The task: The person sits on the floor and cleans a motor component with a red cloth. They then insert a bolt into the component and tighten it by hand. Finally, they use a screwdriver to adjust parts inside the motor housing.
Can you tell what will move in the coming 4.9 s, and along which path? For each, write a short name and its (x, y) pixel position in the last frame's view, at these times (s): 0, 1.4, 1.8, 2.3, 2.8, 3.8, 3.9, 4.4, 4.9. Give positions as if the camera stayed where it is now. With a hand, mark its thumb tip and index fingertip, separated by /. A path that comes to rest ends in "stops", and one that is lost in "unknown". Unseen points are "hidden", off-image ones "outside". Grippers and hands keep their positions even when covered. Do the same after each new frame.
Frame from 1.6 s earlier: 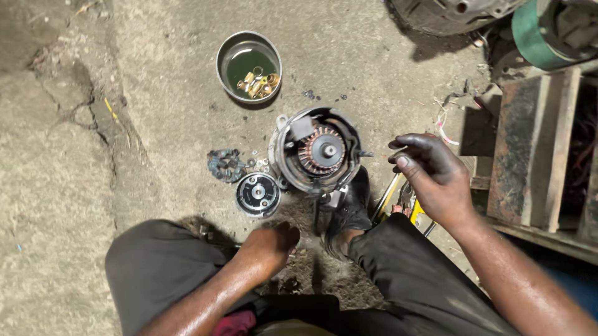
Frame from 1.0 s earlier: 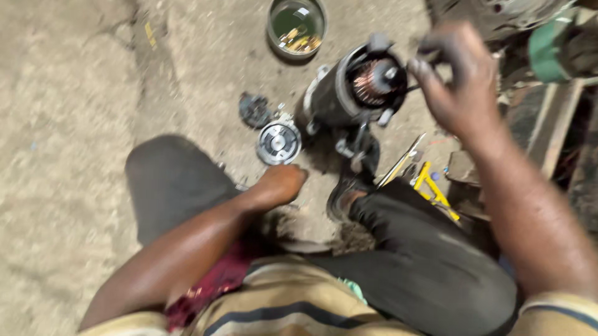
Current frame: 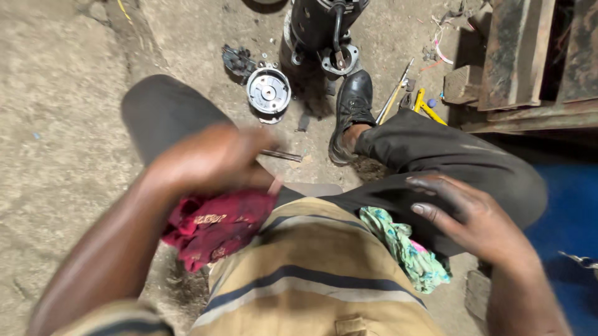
red patterned cloth: (217, 227) (375, 147) (376, 96) (297, 120) (346, 73) (295, 21) (307, 8) outside (389, 55)
metal brush holder ring: (238, 62) (235, 74) (243, 46) (268, 154) (258, 138) (330, 146) (354, 128) (439, 35) outside
left hand: (272, 180)/(277, 143) (213, 56)/(221, 68) (203, 25)/(224, 36) (267, 89)/(266, 99) (206, 68)/(226, 85) (299, 51)/(304, 21) (345, 53)/(342, 21) unknown
right hand: (415, 209)/(411, 179) (420, 126)/(391, 121) (399, 80)/(374, 54) (297, 120)/(278, 89) (327, 128)/(351, 50) (425, 42)/(375, 63) (421, 58)/(353, 69) outside outside

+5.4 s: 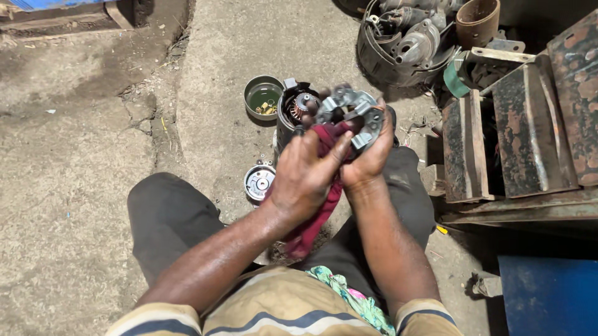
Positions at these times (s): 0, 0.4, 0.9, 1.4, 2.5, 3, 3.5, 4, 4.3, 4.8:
red patterned cloth: (322, 187) (317, 184) (347, 195) (332, 168) (314, 195) (322, 190) (289, 164) (261, 144) (327, 183) (300, 150)
metal brush holder ring: (349, 118) (328, 138) (334, 128) (355, 138) (348, 125) (366, 119) (306, 135) (324, 136) (340, 131) (324, 130)
left hand: (327, 163)/(340, 136) (310, 193)/(325, 170) (340, 198)/(349, 176) (320, 149)/(337, 111) (313, 169)/(326, 148) (305, 176)/(311, 155) (267, 117)/(280, 111) (282, 149)/(287, 102) (315, 207)/(331, 172) (314, 178)/(320, 137)
right hand: (383, 103)/(343, 89) (362, 115)/(321, 105) (362, 121)/(337, 105) (367, 121)/(334, 116) (375, 116)/(344, 104) (396, 108)/(364, 92) (351, 124)/(316, 109) (352, 126)/(311, 115) (380, 117)/(338, 105) (360, 121)/(335, 113)

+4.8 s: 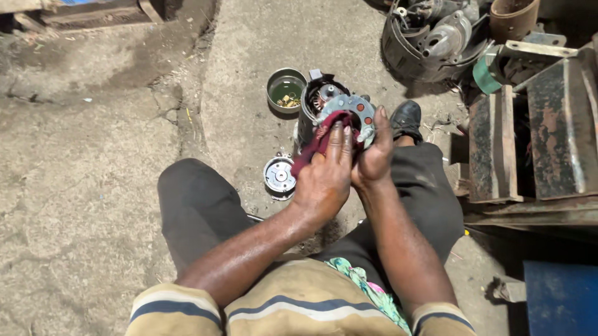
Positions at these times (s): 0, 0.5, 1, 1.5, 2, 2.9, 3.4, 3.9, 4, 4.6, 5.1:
red patterned cloth: (322, 140) (329, 194) (340, 164) (350, 160) (330, 188) (300, 159) (220, 185) (259, 177) (259, 175) (294, 180) (218, 248)
metal brush holder ring: (348, 121) (356, 129) (356, 129) (351, 126) (332, 135) (332, 120) (213, 140) (249, 132) (255, 134) (303, 136) (337, 138)
left hand: (336, 169)/(344, 127) (337, 172)/(353, 146) (349, 189)/(365, 158) (335, 183)/(347, 151) (330, 163)/(340, 145) (328, 126)/(323, 104) (204, 152)/(194, 126) (237, 144)/(232, 125) (244, 146)/(240, 127) (259, 170)/(258, 154) (239, 280)/(245, 239)
right hand: (385, 112)/(360, 104) (394, 121)/(353, 109) (396, 119)/(364, 109) (375, 125)/(358, 113) (345, 136)/(335, 119) (327, 156)/(350, 98) (390, 205)/(443, 161) (393, 207)/(453, 162) (369, 206)/(418, 152) (356, 135)/(308, 132) (382, 124)/(337, 120)

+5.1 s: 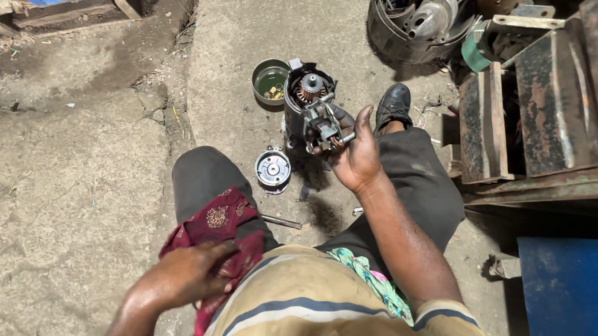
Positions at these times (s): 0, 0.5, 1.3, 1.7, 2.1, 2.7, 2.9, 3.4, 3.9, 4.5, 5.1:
red patterned cloth: (217, 243) (242, 200) stops
metal brush holder ring: (325, 125) (389, 81) (377, 87) (401, 73) (391, 80) (384, 84) (382, 84) (347, 99) (313, 176) stops
left hand: (236, 278)/(239, 237) (306, 162)/(297, 154) (315, 147)/(319, 141) (285, 96)/(288, 68) (324, 46)/(321, 51) (307, 54)/(309, 64) (300, 40)/(300, 45) (322, 91)/(327, 74) (308, 159)/(313, 160) (302, 164)/(313, 166) (296, 166)/(305, 173)
right hand: (371, 106)/(324, 106) (426, 77)/(390, 75) (393, 83)/(382, 79) (418, 68)/(404, 59) (406, 74)/(395, 70) (401, 76)/(392, 71) (399, 79)/(389, 73) (378, 71)/(336, 82) (333, 171)/(330, 152) (321, 193)/(323, 182) (314, 186)/(309, 171)

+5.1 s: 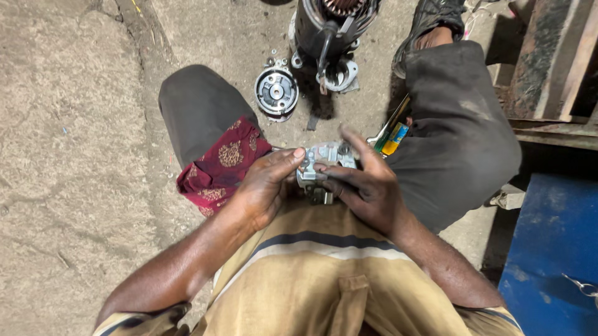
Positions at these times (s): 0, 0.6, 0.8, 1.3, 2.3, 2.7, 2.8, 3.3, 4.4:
metal brush holder ring: (325, 171) (316, 178) (318, 179) (321, 180) (322, 193) (316, 205) (318, 205) (319, 208) (326, 191)
left hand: (301, 148)/(312, 150) (301, 161)/(307, 163) (306, 168)/(311, 170) (298, 163)/(311, 162) (306, 169)/(318, 173) (309, 179)/(316, 191) (311, 177)/(315, 189) (318, 178)/(318, 188) (317, 190)/(325, 153)
right hand: (327, 184)/(322, 166) (336, 180)/(318, 170) (343, 177)/(327, 169) (332, 188)/(324, 173) (340, 194)/(321, 186) (335, 191)/(324, 178) (333, 192)/(325, 180) (336, 188)/(308, 183) (339, 178)/(322, 171)

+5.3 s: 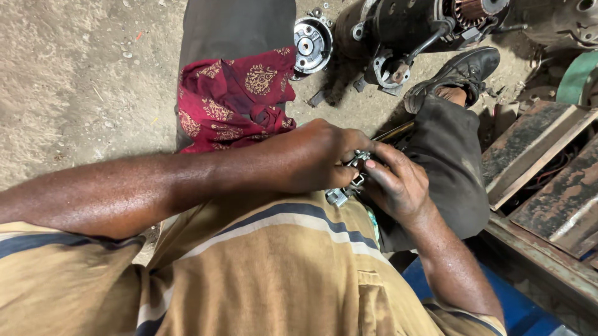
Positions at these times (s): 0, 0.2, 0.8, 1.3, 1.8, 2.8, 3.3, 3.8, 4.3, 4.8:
metal brush holder ring: (349, 177) (348, 177) (353, 174) (363, 173) (368, 174) (370, 190) (359, 192) (362, 187) (377, 189) (381, 189)
left hand: (350, 175)/(371, 148) (350, 173)/(366, 145) (366, 167)/(366, 144) (366, 159)/(358, 141) (360, 187)/(383, 145) (365, 210)/(386, 167) (355, 201)/(380, 161) (362, 186)/(370, 171) (378, 207)/(364, 184) (370, 199)/(371, 186)
right hand: (359, 174)/(369, 160) (359, 178)/(365, 161) (357, 173)/(375, 156) (357, 184)/(385, 161) (368, 172)/(375, 169) (362, 194)/(384, 189) (360, 184)/(381, 156) (361, 189)/(384, 163) (375, 181)/(390, 174) (376, 181)/(390, 175)

